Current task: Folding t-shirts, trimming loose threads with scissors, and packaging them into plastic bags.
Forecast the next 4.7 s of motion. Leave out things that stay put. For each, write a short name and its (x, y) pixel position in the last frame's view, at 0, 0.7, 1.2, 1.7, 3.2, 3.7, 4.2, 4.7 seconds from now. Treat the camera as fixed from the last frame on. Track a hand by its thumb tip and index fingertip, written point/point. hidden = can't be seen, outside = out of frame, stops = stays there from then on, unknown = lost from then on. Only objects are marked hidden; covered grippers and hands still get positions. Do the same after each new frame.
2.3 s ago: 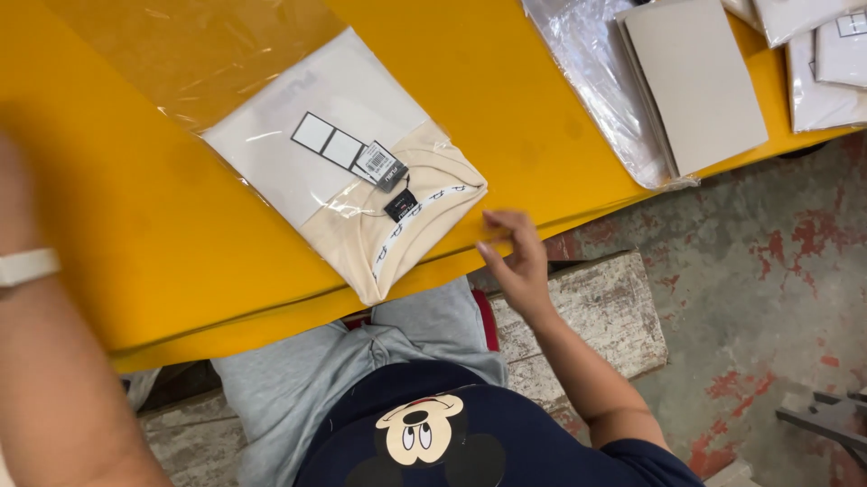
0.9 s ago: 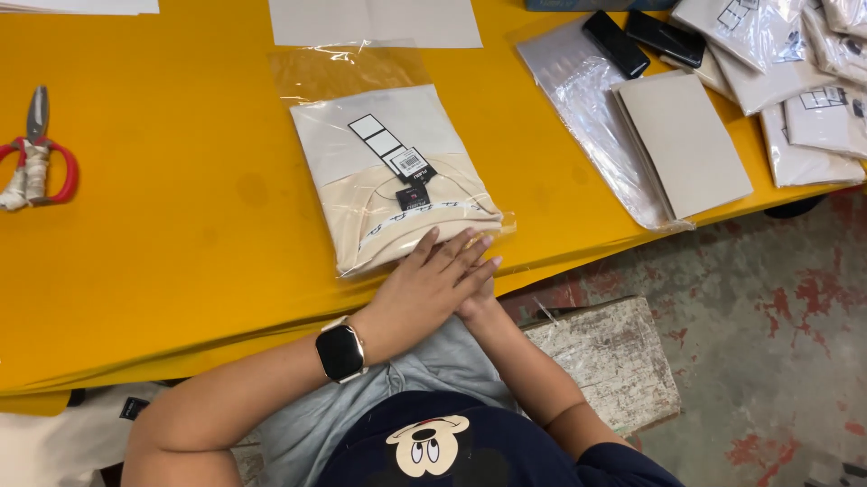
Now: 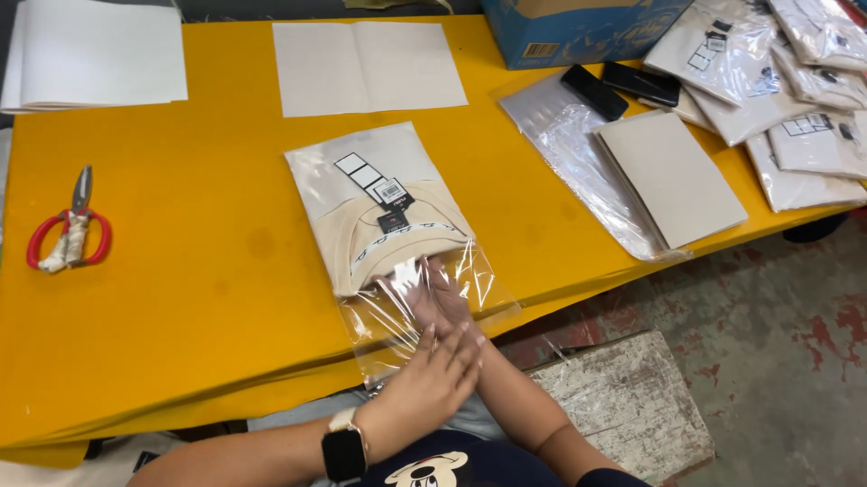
folded cream t-shirt with tags: (378, 207) (383, 210) (359, 255) (374, 257) (392, 294) (390, 295) (359, 152) (350, 190)
clear plastic bag: (393, 246) (414, 225) (392, 245) (397, 238) (384, 269) (383, 268) (358, 145) (373, 214)
left hand: (457, 382)/(480, 355) (294, 207)/(287, 177) (391, 251)/(398, 214) (306, 255)/(296, 219) (293, 206)/(293, 228) (285, 201)/(297, 222) (268, 140)/(262, 153) (298, 279)/(306, 270)
right hand: (429, 263)/(395, 257) (521, 297)/(523, 264) (396, 241)/(398, 200) (526, 223)/(506, 237) (435, 188)/(427, 190) (435, 186)/(425, 185) (465, 91)/(475, 103) (480, 231)/(467, 228)

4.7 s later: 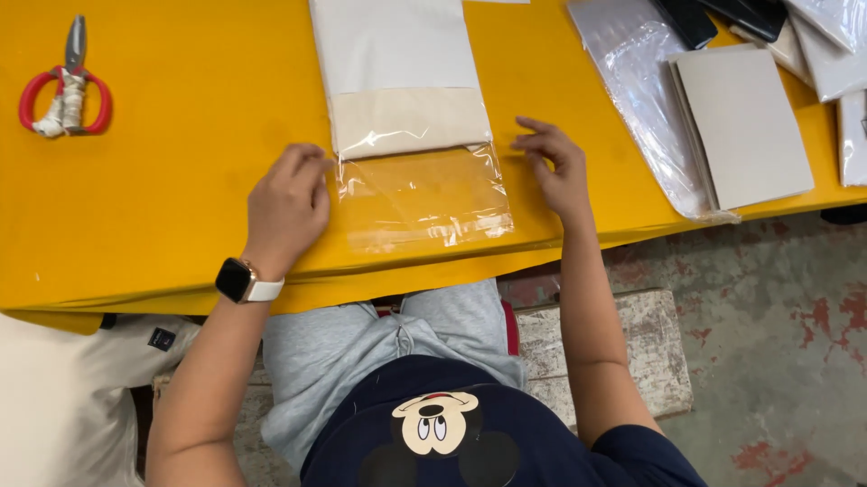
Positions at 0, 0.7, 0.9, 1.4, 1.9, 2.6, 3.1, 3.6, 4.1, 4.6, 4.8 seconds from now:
folded cream t-shirt with tags: (400, 65) (400, 65) (400, 65) (400, 65) (400, 65) (392, 70) (394, 133) (400, 140) (395, 136) (396, 126) (398, 129)
clear plastic bag: (409, 115) (408, 105) (401, 112) (396, 135) (400, 137) (404, 120) (405, 170) (401, 147) (396, 141) (397, 131) (398, 133)
thin adhesive backing strip: (431, 231) (431, 231) (431, 231) (406, 230) (493, 246) hidden hidden hidden hidden hidden hidden
left hand: (320, 178)/(330, 169) (386, 168)/(383, 118) (381, 181)/(377, 126) (376, 186)/(371, 130) (376, 184)/(374, 129) (374, 223)/(374, 165) (358, 277)/(382, 246) (328, 189)/(335, 197) (320, 180)/(326, 186) (312, 158)/(279, 130) (384, 149)/(367, 98)
right hand: (524, 153)/(511, 147) (354, 252)/(353, 245) (360, 254)/(355, 245) (349, 246)/(342, 240) (545, 283)/(536, 285) (484, 192)/(460, 171) (494, 253)/(472, 233) (501, 159)/(485, 173) (485, 147)/(476, 168) (477, 146)/(471, 167) (480, 147)/(477, 171)

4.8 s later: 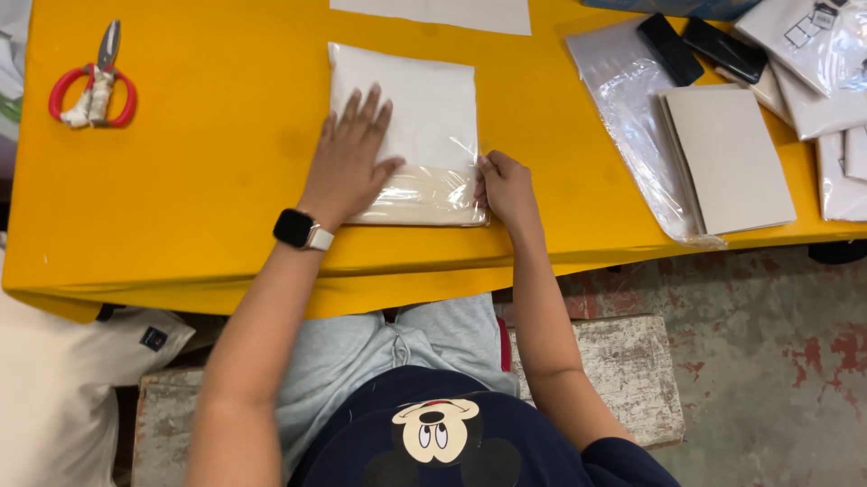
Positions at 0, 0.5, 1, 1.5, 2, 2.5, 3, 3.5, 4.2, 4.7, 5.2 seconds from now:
left hand: (394, 155)/(381, 108) (408, 183)/(394, 101) (413, 183)/(401, 101) (401, 155)/(394, 95) (356, 114)/(341, 66) (398, 196)/(379, 135) (389, 112)/(374, 79) (346, 148)/(349, 140) (395, 205)/(393, 165) (401, 202)/(384, 132) (413, 117)/(396, 75)
right hand: (484, 161)/(480, 182) (476, 139)/(468, 121) (420, 137)/(406, 99) (429, 122)/(416, 98) (471, 108)/(471, 68) (434, 169)/(422, 132) (418, 122)/(404, 90) (468, 212)/(478, 146) (483, 153)/(501, 172) (452, 178)/(473, 131) (418, 124)/(409, 86)

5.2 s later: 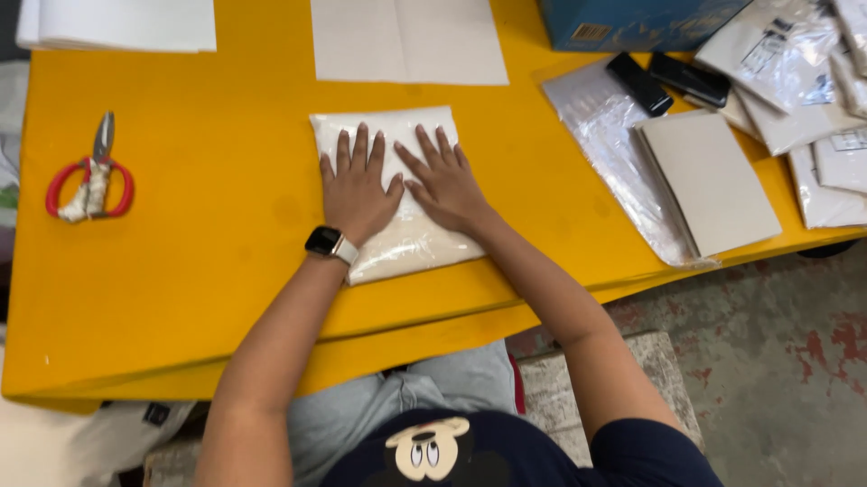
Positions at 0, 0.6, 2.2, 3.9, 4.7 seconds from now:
folded cream t-shirt with tags: (400, 192) (397, 176) (487, 280) hidden hidden
clear plastic bag: (400, 195) (397, 178) (479, 275) hidden hidden
unfolded cream t-shirt: (65, 446) (65, 446) (65, 446) (65, 446) (35, 482)
left hand: (401, 175)/(381, 136) (350, 143)/(316, 129) (438, 244)/(444, 210) outside outside
right hand: (406, 181)/(394, 144) (453, 135)/(466, 130) (524, 314)/(526, 283) outside outside

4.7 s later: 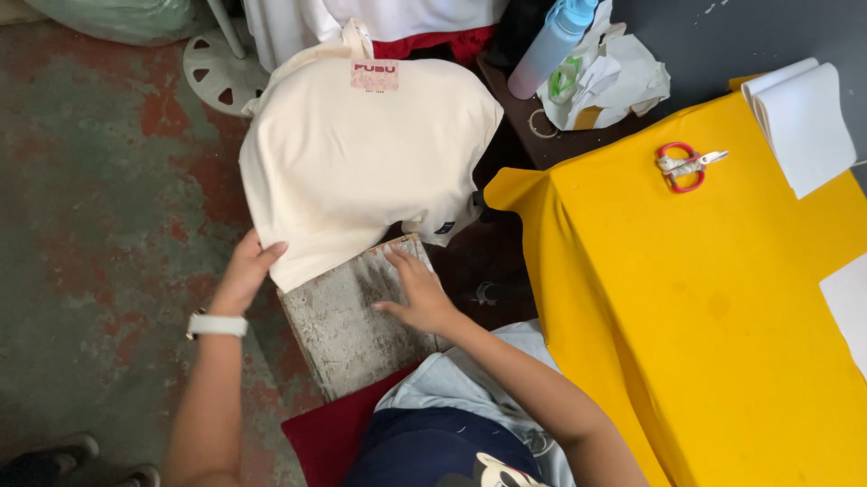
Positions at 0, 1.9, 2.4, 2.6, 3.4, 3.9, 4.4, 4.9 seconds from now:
unfolded cream t-shirt: (363, 149) outside outside outside (752, 383) (743, 379) (733, 380) (706, 356)
right hand: (374, 305)/(381, 255) (658, 122)/(647, 121) outside outside outside outside unknown

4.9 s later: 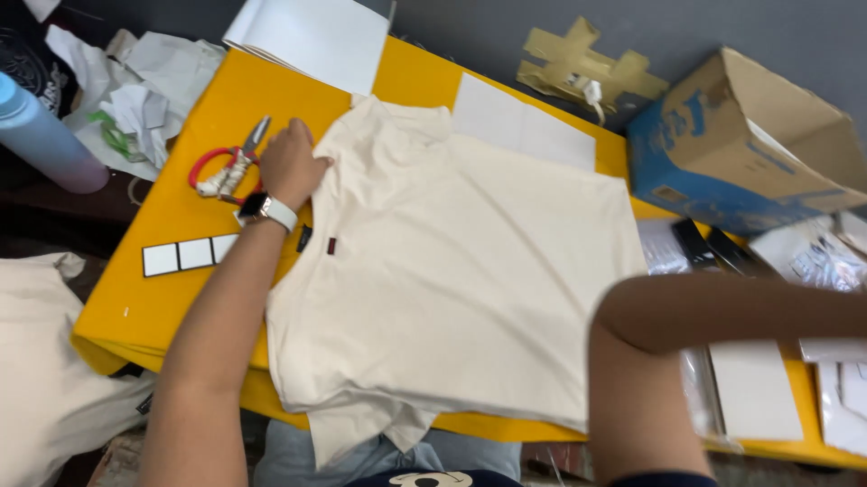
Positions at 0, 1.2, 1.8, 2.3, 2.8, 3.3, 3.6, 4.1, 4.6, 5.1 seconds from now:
unfolded cream t-shirt: (454, 271) (453, 271) (448, 265) (455, 272) (441, 253) (447, 247) (451, 251) (448, 264) (429, 296) (442, 312)
left hand: (330, 161)/(308, 141) (333, 168)/(302, 143) (311, 141)/(305, 134) (292, 155)/(299, 138) (301, 125)/(325, 124) (272, 345)/(235, 351) (267, 341)/(254, 340) (262, 395)/(229, 396) (291, 424)/(292, 403) (296, 429)/(292, 407)
right hand: outside/(767, 3) (356, 112)/(335, 99) (334, 97)/(346, 102) (397, 73)/(416, 75) (432, 45)/(436, 41) (276, 275)/(250, 270) (263, 278)/(258, 273) (401, 438)/(397, 410) (630, 452)/(651, 449) (387, 414)/(386, 416)

